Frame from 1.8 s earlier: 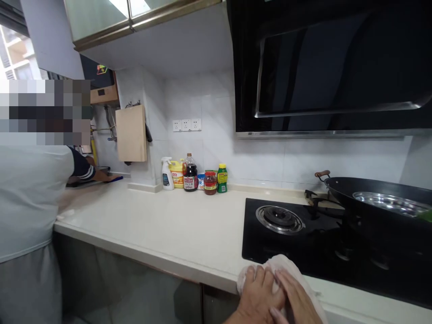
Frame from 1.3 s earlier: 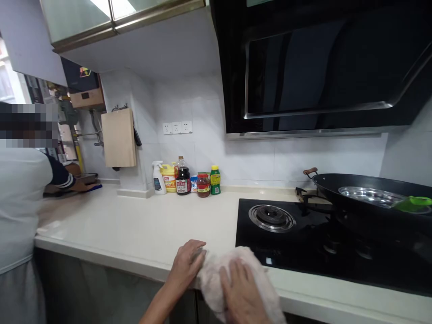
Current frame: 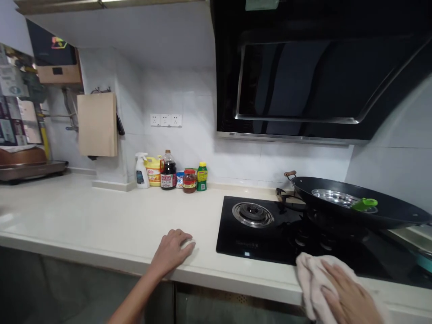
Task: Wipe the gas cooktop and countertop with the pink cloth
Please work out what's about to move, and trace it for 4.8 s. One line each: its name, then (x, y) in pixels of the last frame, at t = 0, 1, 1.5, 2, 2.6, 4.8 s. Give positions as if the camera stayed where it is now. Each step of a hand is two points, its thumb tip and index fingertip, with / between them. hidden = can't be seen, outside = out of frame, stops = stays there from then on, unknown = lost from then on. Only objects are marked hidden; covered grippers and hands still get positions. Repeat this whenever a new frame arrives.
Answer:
pink cloth: (331, 288) (253, 259) (215, 245) (270, 242) (233, 245) (357, 293)
left hand: (193, 243)/(193, 241) (190, 245)/(191, 241) (189, 243)/(190, 239) (189, 243)/(190, 239) (201, 249)/(202, 250) (196, 238)/(195, 241)

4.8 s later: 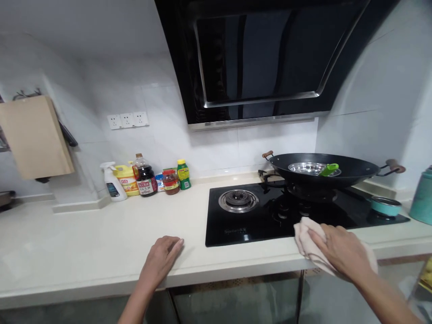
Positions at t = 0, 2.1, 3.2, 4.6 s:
pink cloth: (329, 248) (217, 271) hidden (262, 267)
left hand: (182, 241)/(182, 244) (183, 244)/(182, 246) (185, 247)/(184, 246) (281, 291)/(265, 249)
right hand: (311, 231)/(319, 237) (202, 271)/(197, 262) unknown

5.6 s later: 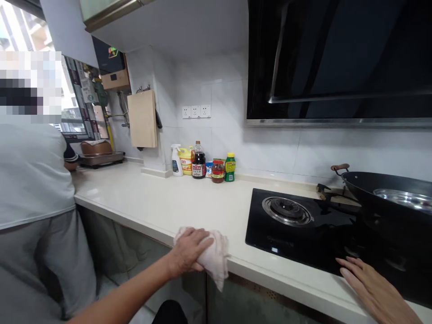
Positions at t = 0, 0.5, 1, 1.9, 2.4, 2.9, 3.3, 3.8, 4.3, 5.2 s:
pink cloth: (204, 253) (161, 232) (212, 253) (164, 234) (161, 232) (163, 233) (206, 253) (203, 252) (199, 221) (213, 196)
left hand: (206, 275)/(212, 241) (155, 244)/(163, 221) (217, 270)/(218, 243) (152, 241)/(166, 222) (152, 241)/(163, 217) (154, 242)/(164, 221) (189, 267)/(206, 237) (189, 250)/(200, 240) (198, 221)/(200, 215) (226, 196)/(219, 189)
right hand: (350, 282)/(337, 266) (346, 293)/(334, 270) (337, 279)/(334, 261) (333, 277)/(332, 259) (334, 277)/(332, 259) (333, 277)/(332, 260) (333, 276)/(333, 259) (334, 276)/(333, 259) (331, 273)/(330, 257) (332, 279)/(334, 261)

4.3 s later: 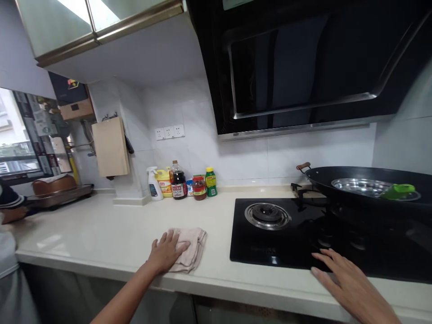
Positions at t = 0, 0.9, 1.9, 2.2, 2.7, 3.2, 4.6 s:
pink cloth: (182, 249) (197, 217) (177, 265) (174, 257) (195, 218) (206, 261) (285, 270)
left hand: (181, 249)/(183, 242) (210, 215)/(203, 208) (184, 266)/(188, 255) (186, 256)/(187, 237) (206, 215)/(203, 209) (218, 259)/(221, 245) (241, 261)/(244, 249)
right hand: (314, 272)/(312, 256) (316, 278)/(315, 259) (315, 272)/(313, 256) (314, 273)/(312, 256) (316, 272)/(314, 256) (316, 271)/(314, 256) (267, 274)/(266, 249)

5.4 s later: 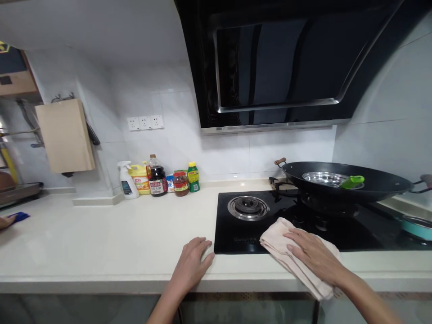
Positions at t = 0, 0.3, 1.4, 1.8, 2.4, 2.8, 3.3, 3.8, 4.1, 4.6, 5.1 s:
pink cloth: (300, 255) (317, 261) (352, 257) (326, 264) (293, 272) (221, 274) (343, 272) (345, 270) (264, 272) (238, 278) (288, 275)
left hand: (210, 254)/(211, 244) (211, 254)/(211, 244) (210, 254)/(212, 244) (211, 254)/(212, 244) (215, 252)/(215, 246) (206, 241)/(211, 240) (212, 249)/(213, 243) (216, 251)/(216, 245) (215, 256)/(215, 242) (248, 311)/(244, 267) (313, 309)/(300, 263)
right hand: (290, 247)/(284, 238) (311, 249)/(308, 244) (329, 243)/(327, 232) unknown

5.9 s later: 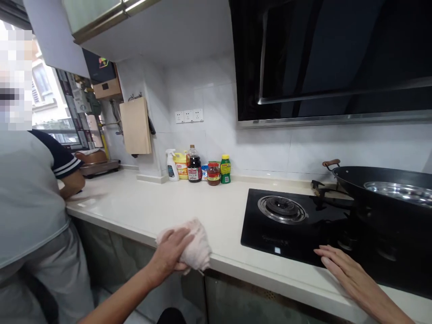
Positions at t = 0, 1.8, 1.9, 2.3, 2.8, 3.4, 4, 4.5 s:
pink cloth: (187, 246) (216, 254) (205, 249) (196, 228) (198, 225) (207, 196) (226, 204) (187, 223)
left hand: (190, 263)/(192, 238) (211, 267)/(218, 239) (205, 258)/(211, 234) (206, 224)/(201, 213) (210, 222)/(207, 211) (221, 193)/(211, 188) (235, 204)/(233, 197) (195, 220)/(193, 208)

